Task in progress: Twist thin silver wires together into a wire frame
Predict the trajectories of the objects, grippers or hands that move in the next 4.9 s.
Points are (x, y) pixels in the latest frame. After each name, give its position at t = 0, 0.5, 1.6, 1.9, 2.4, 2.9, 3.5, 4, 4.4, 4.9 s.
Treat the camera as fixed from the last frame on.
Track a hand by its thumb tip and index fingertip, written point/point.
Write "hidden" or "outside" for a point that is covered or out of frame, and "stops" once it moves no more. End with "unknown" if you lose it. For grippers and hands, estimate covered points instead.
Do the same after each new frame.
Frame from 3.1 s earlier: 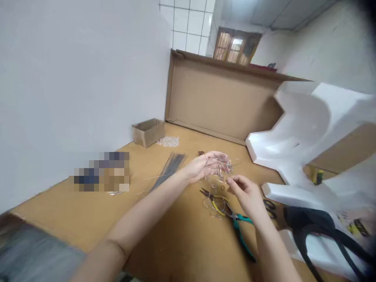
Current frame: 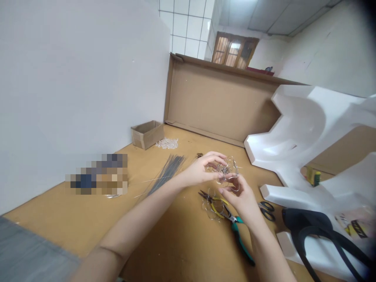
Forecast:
silver wire frame: (227, 172) (236, 171) (224, 169) (225, 170) (224, 170) (223, 179) (220, 183) (220, 187) (220, 188) (218, 184)
left hand: (223, 175)/(229, 167) (224, 183)/(234, 171) (220, 172)/(221, 163) (221, 171)/(219, 162) (221, 171)/(220, 162) (220, 173)/(222, 171) (218, 173)/(224, 175) (220, 176)/(225, 183) (223, 179)/(227, 184) (219, 172)/(221, 173)
right hand: (219, 187)/(225, 179) (233, 179)/(234, 183) (236, 179)/(235, 171) (238, 179)/(238, 171) (236, 184)/(237, 170) (237, 188)/(233, 176) (236, 192)/(234, 168) (240, 185)/(236, 181) (224, 192)/(225, 193) (228, 190)/(227, 195)

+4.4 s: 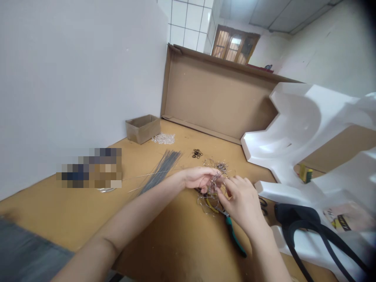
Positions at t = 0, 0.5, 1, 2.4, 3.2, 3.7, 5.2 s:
silver wire frame: (215, 183) (213, 179) (218, 177) (227, 177) (237, 180) (235, 177) (230, 181)
left hand: (219, 175)/(223, 179) (215, 167)/(217, 169) (219, 164)/(218, 164) (223, 172)/(226, 166) (226, 186)/(237, 184) (223, 174)/(228, 171) (224, 174)/(228, 173)
right hand: (219, 187)/(220, 188) (223, 185)/(222, 190) (223, 180)/(227, 176) (234, 175)/(237, 178) (245, 170)/(247, 176) (242, 170)/(247, 177) (237, 173)/(242, 180)

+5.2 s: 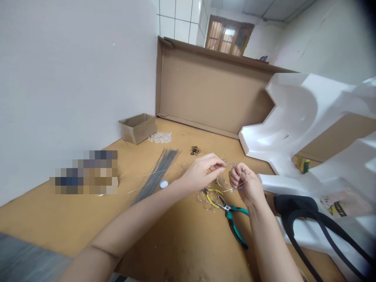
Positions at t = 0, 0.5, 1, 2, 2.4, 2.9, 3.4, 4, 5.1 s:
silver wire frame: (229, 177) (230, 176) (230, 175) (231, 168) (232, 167) (228, 167) (230, 166) (225, 165) (223, 167)
left hand: (222, 170)/(226, 169) (223, 173)/(228, 166) (222, 175)/(227, 160) (230, 194)/(229, 160) (224, 179)/(227, 165) (218, 169)/(220, 170) (224, 176)/(228, 174) (223, 174)/(220, 174) (214, 161)/(218, 160)
right hand: (235, 168)/(240, 175) (234, 168)/(240, 175) (236, 168)/(242, 175) (234, 168)/(238, 168) (235, 169)/(239, 167) (232, 169)/(236, 168) (228, 168)/(230, 166) (227, 168)/(223, 167) (230, 167)/(226, 165)

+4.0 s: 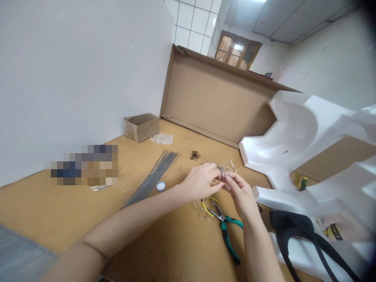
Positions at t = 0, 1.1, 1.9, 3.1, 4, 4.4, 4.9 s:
silver wire frame: (226, 173) (223, 175) (222, 178) (219, 178) (218, 178) (213, 172) (220, 177)
left hand: (223, 183)/(220, 182) (215, 168)/(220, 168) (218, 177)/(223, 174) (216, 166)/(219, 167) (215, 165)/(217, 165) (211, 160)/(212, 161) (218, 167)/(220, 168)
right hand: (227, 176)/(223, 175) (230, 176)/(226, 174) (226, 180)/(222, 177) (235, 177)/(235, 172) (227, 182)/(223, 173) (229, 186)/(227, 172) (233, 179)/(233, 170)

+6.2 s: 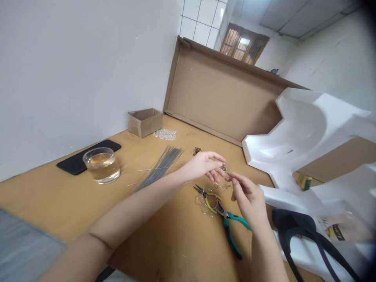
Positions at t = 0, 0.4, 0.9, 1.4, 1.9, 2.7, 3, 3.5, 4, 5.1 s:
silver wire frame: (222, 177) (215, 193) (198, 196) (194, 203) (196, 205) (196, 209) (195, 211) (199, 208) (205, 202) (198, 206)
left hand: (224, 165)/(226, 163) (222, 185)/(226, 178) (190, 183)/(191, 181) (187, 185)/(188, 184) (189, 190)/(190, 190) (194, 202)/(194, 199) (193, 203)/(195, 206) (195, 205)/(197, 205) (190, 194)/(188, 195) (181, 214)/(184, 214)
right hand: (234, 180)/(228, 176) (223, 182)/(217, 179) (216, 202)/(214, 198) (209, 208)/(207, 196) (202, 213)/(199, 210) (200, 214)/(198, 214) (202, 210)/(201, 212) (199, 212)/(200, 215) (209, 205)/(210, 206) (203, 207)/(206, 209)

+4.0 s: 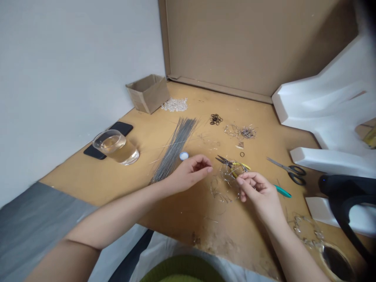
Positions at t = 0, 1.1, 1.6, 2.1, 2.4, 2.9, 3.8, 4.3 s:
silver wire frame: (233, 175) (225, 180) (223, 182) (222, 183) (222, 182) (224, 181) (228, 179) (227, 178)
left hand: (213, 169)/(212, 170) (207, 187)/(210, 187) (207, 187)/(206, 190) (207, 188)/(205, 191) (209, 188)/(206, 191) (213, 187)/(210, 189) (201, 176)/(207, 175) (202, 175)/(208, 174)
right hand: (238, 179)/(240, 179) (232, 181)/(235, 183) (230, 182)/(233, 183) (227, 183)/(230, 184) (229, 183)/(232, 185) (231, 182)/(235, 185) (235, 179)/(239, 182) (237, 177)/(241, 180)

